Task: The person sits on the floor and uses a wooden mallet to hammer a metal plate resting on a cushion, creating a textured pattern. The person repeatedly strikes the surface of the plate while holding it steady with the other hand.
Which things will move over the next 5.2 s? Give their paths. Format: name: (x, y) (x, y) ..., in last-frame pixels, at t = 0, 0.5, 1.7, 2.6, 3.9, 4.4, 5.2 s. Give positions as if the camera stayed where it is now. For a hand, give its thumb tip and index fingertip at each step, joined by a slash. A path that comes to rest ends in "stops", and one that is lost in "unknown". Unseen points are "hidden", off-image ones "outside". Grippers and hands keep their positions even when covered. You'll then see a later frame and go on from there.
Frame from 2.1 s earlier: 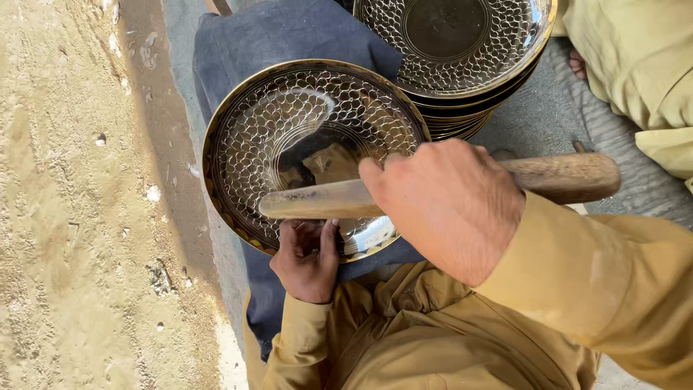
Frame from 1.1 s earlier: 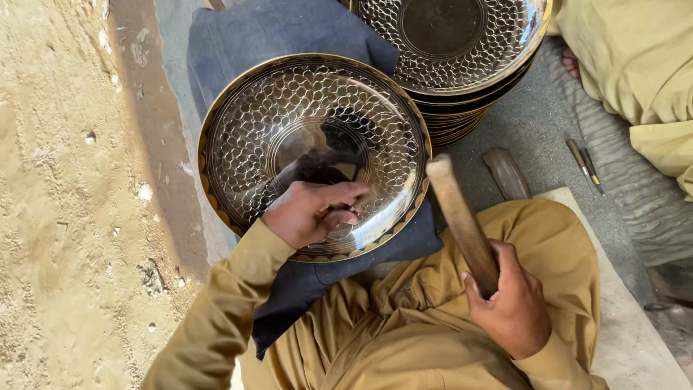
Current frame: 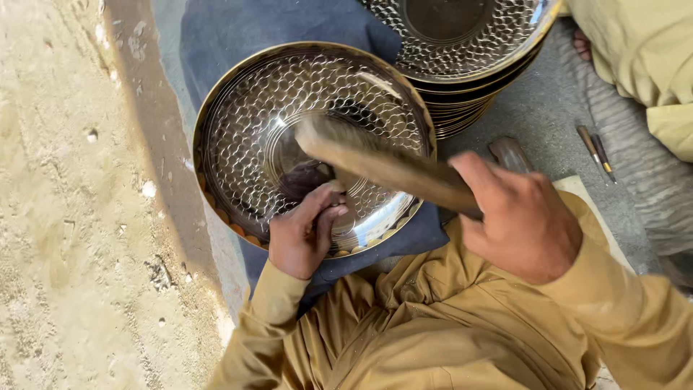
wooden mallet stick: (428, 182) (442, 171) (464, 170) (450, 230) (416, 165) (402, 144) (457, 207)
small metal chisel: (335, 199) (307, 208) hidden (358, 196) (307, 209) (303, 214) (345, 204)
left hand: (337, 208)/(335, 188) (331, 208)/(312, 205) (335, 206)/(312, 192) (351, 209)/(370, 181) (329, 215)/(314, 208) (330, 214)/(312, 214) (348, 217)/(346, 189)
right hand: (471, 219)/(454, 176) (394, 172)/(391, 153) (424, 170)/(424, 155) (449, 258)/(464, 232) (397, 168)/(381, 146) (378, 144)/(373, 122) (482, 232)/(475, 188)

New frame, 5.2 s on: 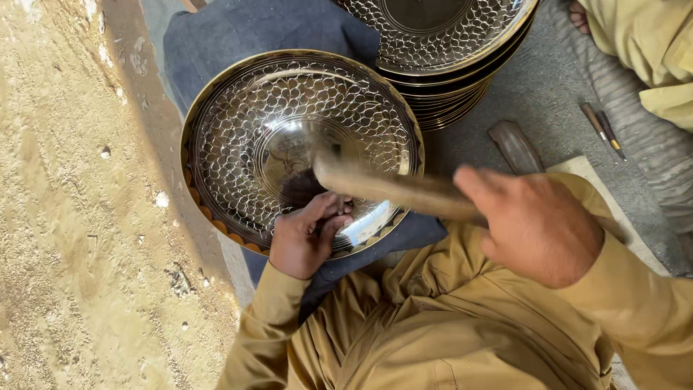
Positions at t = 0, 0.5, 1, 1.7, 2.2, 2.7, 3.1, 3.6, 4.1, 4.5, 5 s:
wooden mallet stick: (449, 200) (464, 230) (501, 224) (446, 234) (438, 190) (384, 181) (431, 151) (406, 127) (373, 136) (476, 156) (461, 203)
small metal chisel: (338, 207) (368, 217) (329, 198) (374, 218) (333, 210) (308, 215) (288, 219) (305, 203) (312, 207) (336, 204) (366, 200)
left hand: (343, 219)/(337, 192) (354, 232)/(371, 206) (338, 219)/(342, 180) (348, 224)/(384, 208) (323, 222)/(337, 192) (322, 216)/(307, 204) (314, 221)/(292, 211) (333, 217)/(316, 198) (339, 210)/(321, 210) (345, 210)/(332, 197) (363, 209)/(370, 181)
right hand: (478, 224)/(466, 179) (460, 262)/(466, 236) (470, 251)/(498, 238) (463, 259)/(471, 229) (464, 224)/(466, 189) (391, 177)/(376, 159) (405, 160)/(395, 143) (419, 179)/(425, 132) (431, 149)/(402, 112) (473, 172)/(443, 137) (492, 232)/(496, 198)

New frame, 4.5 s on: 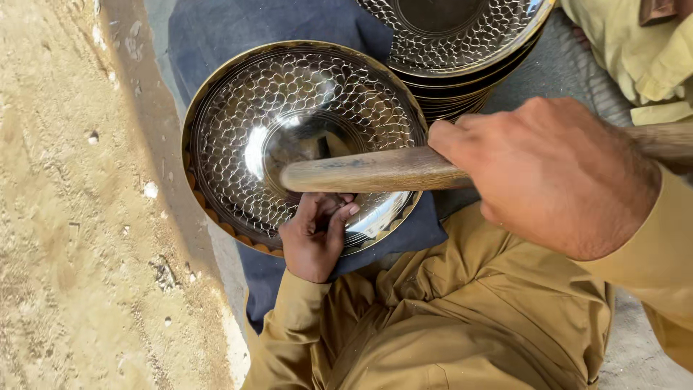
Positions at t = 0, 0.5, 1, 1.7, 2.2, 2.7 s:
wooden mallet stick: (487, 160) (464, 208) (450, 235) (474, 227) (419, 137) (488, 187)
small metal chisel: (339, 202) (371, 200) (394, 224) (399, 210) (299, 188) (367, 181)
shiny patterned metal plate with gold rim: (305, 149) (307, 143) (309, 145) (314, 145) (308, 153) (303, 165)
left hand: (348, 209)/(336, 196) (366, 209)/(376, 182) (371, 223)/(406, 211) (374, 219)/(403, 201) (312, 203)/(296, 176) (358, 201)/(368, 164)
right hand: (483, 176)/(456, 140) (493, 238)/(499, 204) (456, 251)/(471, 233) (467, 251)/(481, 232) (422, 190)/(435, 153) (494, 224)/(520, 180)

